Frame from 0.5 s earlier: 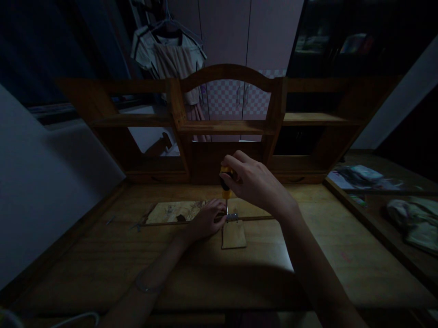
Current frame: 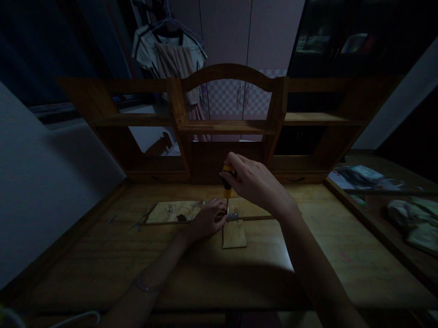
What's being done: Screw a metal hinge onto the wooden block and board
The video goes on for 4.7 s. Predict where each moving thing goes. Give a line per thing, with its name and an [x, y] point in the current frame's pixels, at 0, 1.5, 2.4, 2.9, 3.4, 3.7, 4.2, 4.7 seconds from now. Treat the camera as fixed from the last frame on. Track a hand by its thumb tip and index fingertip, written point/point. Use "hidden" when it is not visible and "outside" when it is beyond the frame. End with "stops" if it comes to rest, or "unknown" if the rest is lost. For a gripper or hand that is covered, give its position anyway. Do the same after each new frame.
right hand: [226, 174]/[227, 169] [228, 174]/[225, 168] [225, 176]/[226, 169] [226, 175]/[225, 170] [218, 177]/[224, 171] [221, 174]/[218, 166] [227, 170]/[220, 166] [232, 173]/[222, 168]

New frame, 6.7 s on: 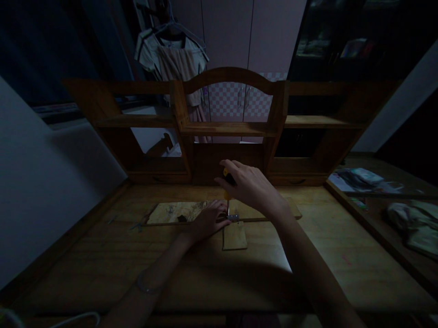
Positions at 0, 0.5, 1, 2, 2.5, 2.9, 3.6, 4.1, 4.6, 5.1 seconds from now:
right hand: [220, 180]/[220, 166] [221, 181]/[216, 164] [235, 178]/[221, 170] [235, 176]/[223, 168] [237, 175]/[223, 168] [238, 175]/[223, 167] [239, 173]/[225, 168] [241, 172]/[224, 168] [240, 172]/[223, 168] [237, 177]/[220, 164]

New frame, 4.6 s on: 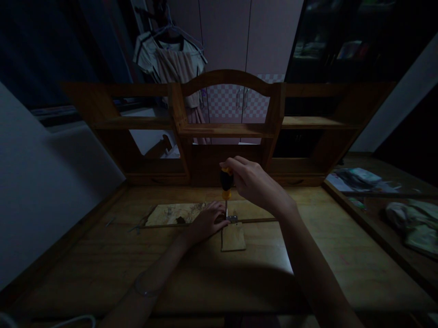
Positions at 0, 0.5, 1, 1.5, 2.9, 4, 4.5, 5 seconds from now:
right hand: [238, 173]/[221, 169] [235, 178]/[217, 165] [235, 176]/[218, 164] [235, 177]/[222, 168] [222, 180]/[221, 171] [220, 183]/[216, 172] [219, 180]/[219, 170] [216, 180]/[221, 172]

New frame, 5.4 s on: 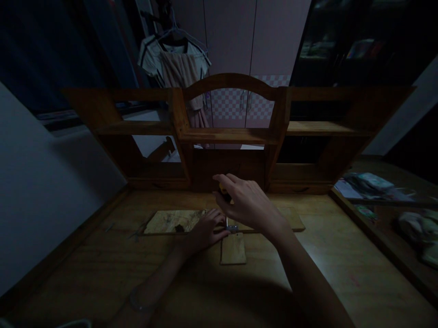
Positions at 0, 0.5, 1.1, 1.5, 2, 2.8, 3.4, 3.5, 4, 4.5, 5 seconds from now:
right hand: [219, 193]/[214, 181] [221, 192]/[214, 182] [223, 194]/[214, 178] [223, 193]/[215, 175] [224, 192]/[216, 170] [219, 191]/[217, 181] [221, 191]/[216, 170] [220, 192]/[217, 173] [220, 190]/[228, 185] [223, 191]/[215, 181] [220, 189]/[214, 171]

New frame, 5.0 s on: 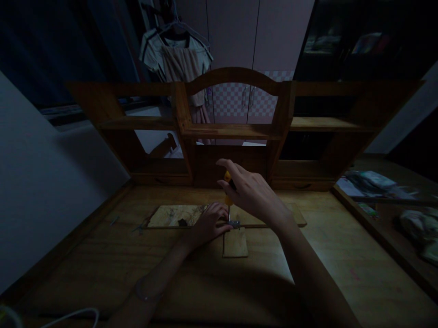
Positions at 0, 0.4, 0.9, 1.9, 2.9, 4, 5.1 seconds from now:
right hand: [224, 183]/[218, 165] [224, 182]/[220, 168] [224, 182]/[222, 179] [228, 183]/[221, 177] [224, 189]/[217, 176] [222, 194]/[217, 181] [224, 187]/[225, 181]

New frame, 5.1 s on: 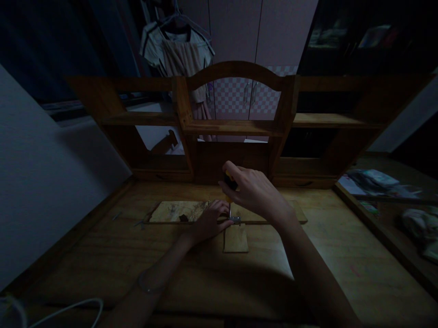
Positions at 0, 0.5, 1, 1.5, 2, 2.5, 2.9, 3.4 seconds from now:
right hand: [225, 183]/[226, 176] [225, 183]/[227, 176] [226, 186]/[226, 177] [230, 185]/[228, 177] [234, 183]/[231, 175] [234, 183]/[231, 176] [234, 185]/[230, 177] [239, 180]/[237, 171]

